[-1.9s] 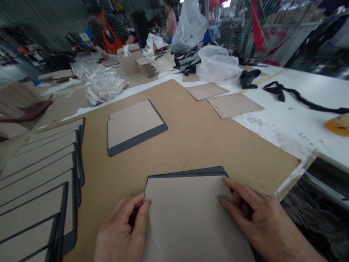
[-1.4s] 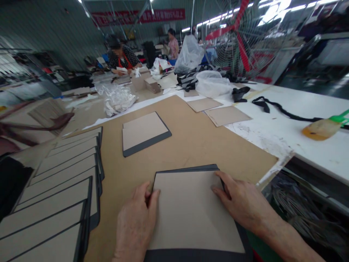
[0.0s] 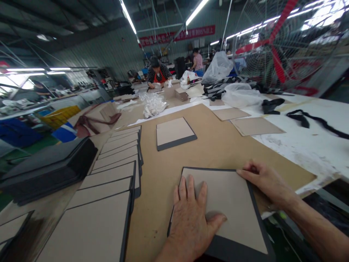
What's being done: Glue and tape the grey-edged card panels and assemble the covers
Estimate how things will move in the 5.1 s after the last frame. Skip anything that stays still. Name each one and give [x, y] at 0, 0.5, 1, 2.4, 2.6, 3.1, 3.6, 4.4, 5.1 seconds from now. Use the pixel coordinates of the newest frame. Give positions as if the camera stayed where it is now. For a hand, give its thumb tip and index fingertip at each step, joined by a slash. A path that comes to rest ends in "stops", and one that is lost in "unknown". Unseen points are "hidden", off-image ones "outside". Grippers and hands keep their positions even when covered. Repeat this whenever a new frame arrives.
beige card panel: [218, 204] [216, 202] [216, 203] [217, 216] [210, 211] [213, 212] [220, 219] [187, 160] [174, 137]
dark grey backing sheet: [219, 207] [217, 205] [218, 206] [218, 219] [210, 214] [212, 214] [219, 221] [188, 165] [175, 141]
left hand: [223, 217]/[205, 183] [181, 188]/[177, 177] [178, 192]/[176, 191] [179, 178]/[179, 178] [174, 176]/[174, 176] [175, 177]/[171, 177] [180, 178]/[178, 180] [169, 160]/[168, 156] [174, 134]/[167, 129]
right hand: [238, 170]/[243, 171] [238, 170]/[239, 170] [244, 171]/[245, 168] [247, 170]/[240, 168] [261, 169]/[251, 169] [253, 181]/[247, 179] [245, 174]/[242, 179] [258, 167]/[250, 162] [276, 143]/[272, 144]

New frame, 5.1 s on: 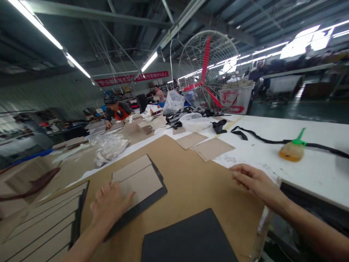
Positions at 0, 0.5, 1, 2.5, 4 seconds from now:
beige card panel: [213, 149] [210, 149] [209, 153] outside outside
left hand: [132, 188]/[122, 183] [205, 164]/[205, 158] [195, 161]/[191, 159] outside outside/[146, 260]
right hand: [230, 172]/[229, 171] [222, 142]/[224, 143] [223, 140]/[224, 147] outside/[254, 219] [221, 250]/[218, 230]

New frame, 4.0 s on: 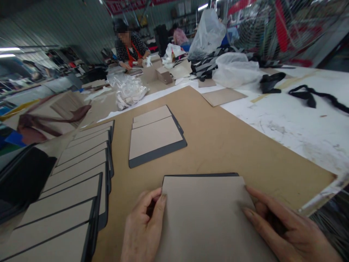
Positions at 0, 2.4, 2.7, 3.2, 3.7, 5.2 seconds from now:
beige card panel: [210, 220] [206, 217] [207, 220] [211, 230] [216, 241] [217, 243]
dark grey backing sheet: [207, 220] [207, 220] [207, 220] [204, 208] [206, 203] [214, 211]
left hand: [165, 196]/[164, 192] [164, 200]/[168, 191] [201, 226]/[198, 197] outside/[192, 210] outside/[196, 226] outside/[177, 242]
right hand: [248, 212]/[244, 193] [243, 206]/[233, 188] [230, 218]/[207, 201] outside/[248, 249] outside [297, 253]/[271, 257]

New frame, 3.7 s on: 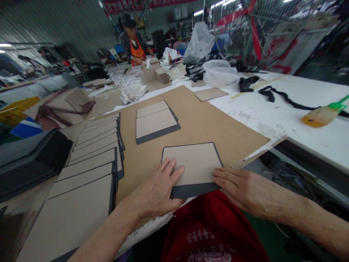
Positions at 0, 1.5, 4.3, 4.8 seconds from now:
beige card panel: [192, 163] [191, 158] [157, 129] [157, 129]
dark grey backing sheet: [193, 169] [194, 165] [158, 133] [158, 133]
dark grey backing sheet: hidden hidden outside [81, 134]
left hand: [181, 199]/[183, 169] [148, 197]/[171, 170] outside [85, 154]/[103, 138]
right hand: [224, 192]/[212, 185] [230, 164]/[213, 157] unknown

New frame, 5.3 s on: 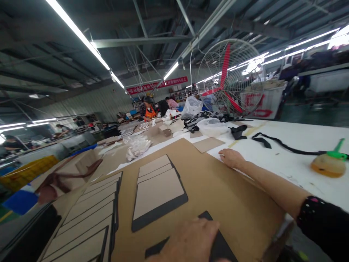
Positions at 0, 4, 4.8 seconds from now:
beige card panel: [208, 144] outside outside
right hand: [221, 156]/[219, 157] outside/[249, 236] [226, 250]/[225, 237]

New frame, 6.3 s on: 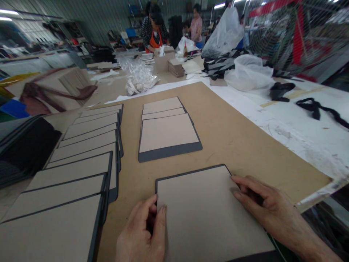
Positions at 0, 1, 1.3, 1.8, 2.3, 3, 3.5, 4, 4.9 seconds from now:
beige card panel: [207, 217] [207, 220] [205, 217] [207, 212] [209, 231] [164, 155] [169, 145] [150, 151] [150, 151]
dark grey backing sheet: [208, 220] [208, 220] [208, 220] [208, 220] [211, 240] [167, 163] [170, 151] [151, 156] [151, 156]
left hand: [163, 208]/[159, 200] [160, 210]/[160, 203] [162, 213]/[172, 195] outside/[184, 206] outside/[186, 221] [179, 233]/[162, 176] [155, 169]/[157, 153] outside unknown
right hand: [235, 191]/[229, 182] [233, 196]/[231, 184] [234, 197]/[217, 186] [246, 200]/[223, 188] [241, 213]/[238, 184] [192, 139]/[195, 129] [188, 138]/[189, 131] [136, 179]/[136, 178] unknown

